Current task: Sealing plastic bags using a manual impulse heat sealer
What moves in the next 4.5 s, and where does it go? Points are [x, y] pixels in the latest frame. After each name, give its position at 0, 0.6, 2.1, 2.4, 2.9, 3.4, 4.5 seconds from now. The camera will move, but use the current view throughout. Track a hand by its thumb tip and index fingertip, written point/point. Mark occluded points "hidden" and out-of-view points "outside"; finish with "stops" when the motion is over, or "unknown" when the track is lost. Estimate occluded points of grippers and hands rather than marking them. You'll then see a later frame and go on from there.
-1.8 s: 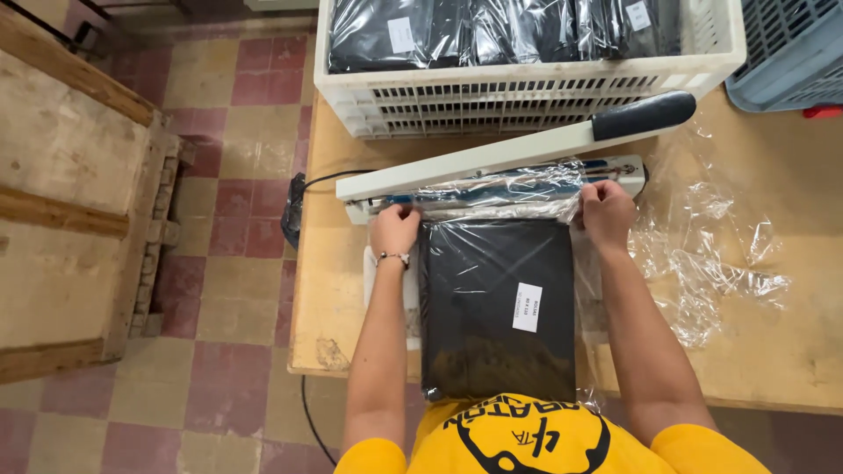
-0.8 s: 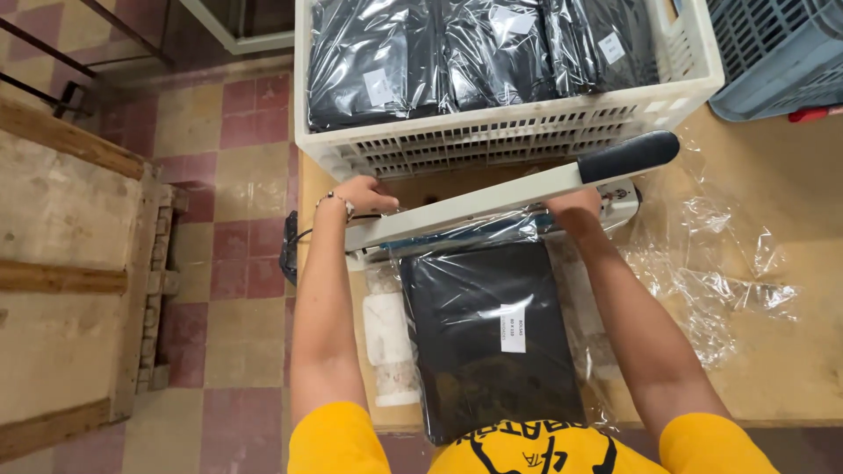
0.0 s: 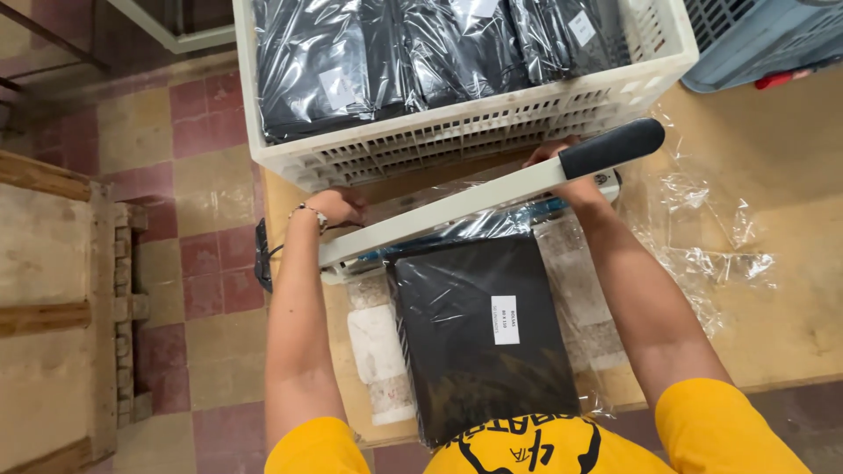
black stack in clear plastic bag with white label: [482, 336] [480, 334] [468, 333] [466, 330] stops
white heat sealer arm with black handle: [490, 196] [490, 196] [490, 196] [490, 196] [490, 196] [490, 196] [464, 212]
left hand: [368, 222]/[367, 210] [357, 214]/[356, 204] [403, 212]/[386, 209] [357, 226]/[342, 225] [344, 215]/[347, 206] [349, 214]/[353, 207] [344, 210]/[339, 208]
right hand: [525, 169]/[524, 167] [517, 161]/[519, 170] [483, 196]/[495, 194] [534, 197]/[540, 202] [509, 156]/[510, 159] [601, 138]/[605, 132] [480, 199]/[502, 185]

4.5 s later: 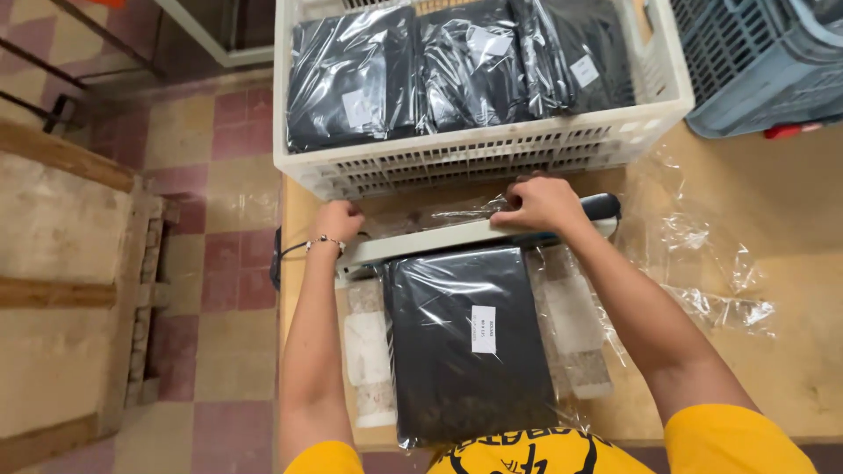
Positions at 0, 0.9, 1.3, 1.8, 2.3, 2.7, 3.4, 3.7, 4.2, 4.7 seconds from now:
left hand: [361, 220]/[357, 218] [420, 375]/[390, 373] [424, 374]/[387, 373] [412, 374]/[386, 371] [410, 373]/[385, 372] [410, 374]/[383, 373] [450, 315]/[424, 317] [448, 316]/[422, 316] [443, 322]/[419, 315] [445, 325]/[423, 315]

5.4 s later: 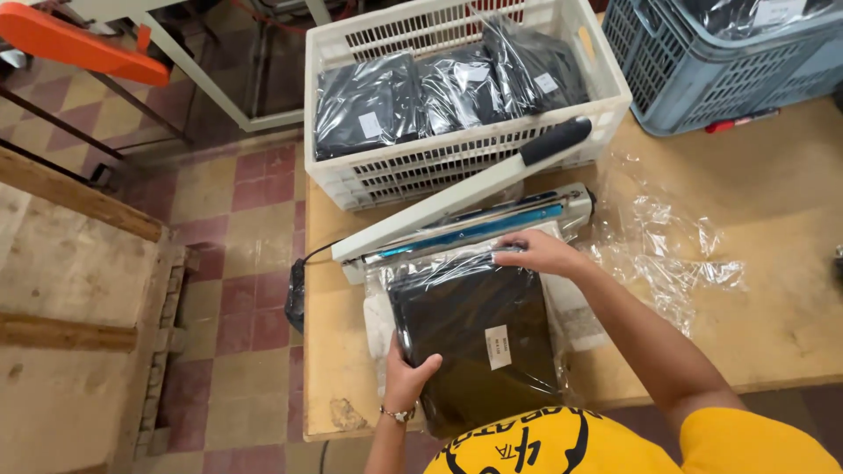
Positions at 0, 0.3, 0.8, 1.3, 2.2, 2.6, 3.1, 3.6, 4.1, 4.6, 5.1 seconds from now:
black stack in clear plastic bag with white label: [477, 342] [482, 350] [486, 340] [405, 146] [449, 90] stops
black stack in clear plastic bag: hidden hidden hidden hidden outside outside outside outside outside [835, 338] [822, 340]
clear plastic offcut strip: hidden hidden hidden hidden hidden [501, 222] [551, 282] [662, 189] hidden hidden hidden
left hand: [440, 354]/[416, 322] [442, 359]/[419, 333] [445, 354]/[428, 338] [326, 127]/[308, 113] [430, 94]/[384, 70] [431, 195]/[413, 157] [536, 310]/[541, 281] [658, 210]/[643, 208] outside/[839, 239] outside/[811, 266] outside/[837, 256]
right hand: [494, 258]/[496, 246] [394, 331]/[403, 299] [530, 372]/[549, 327] [460, 217]/[475, 149] [491, 95]/[508, 116] [509, 212]/[517, 226] [563, 295]/[563, 302] outside outside outside outside

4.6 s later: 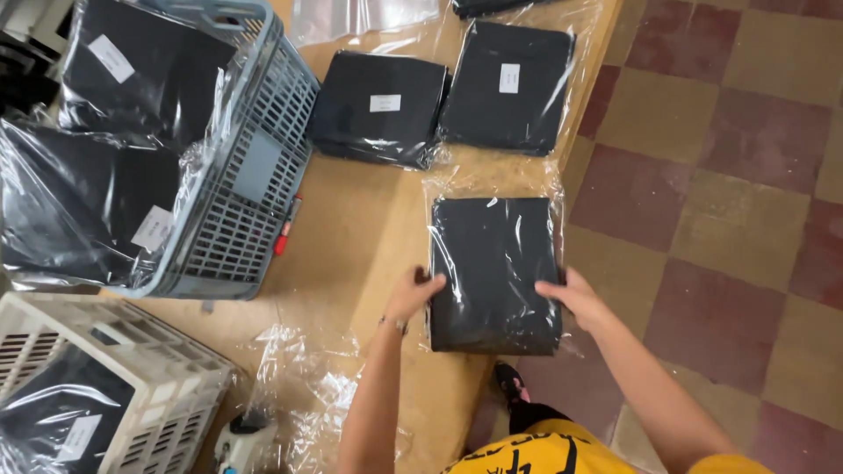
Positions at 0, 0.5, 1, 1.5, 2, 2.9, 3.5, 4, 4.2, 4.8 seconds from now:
black stack in clear plastic bag: [494, 274] [483, 297] [316, 459] outside outside outside outside outside outside outside
left hand: [447, 275]/[422, 269] [451, 299]/[407, 279] outside outside outside outside outside outside outside outside
right hand: [526, 288]/[547, 275] [511, 314]/[529, 280] outside/[339, 444] outside outside outside outside outside outside outside

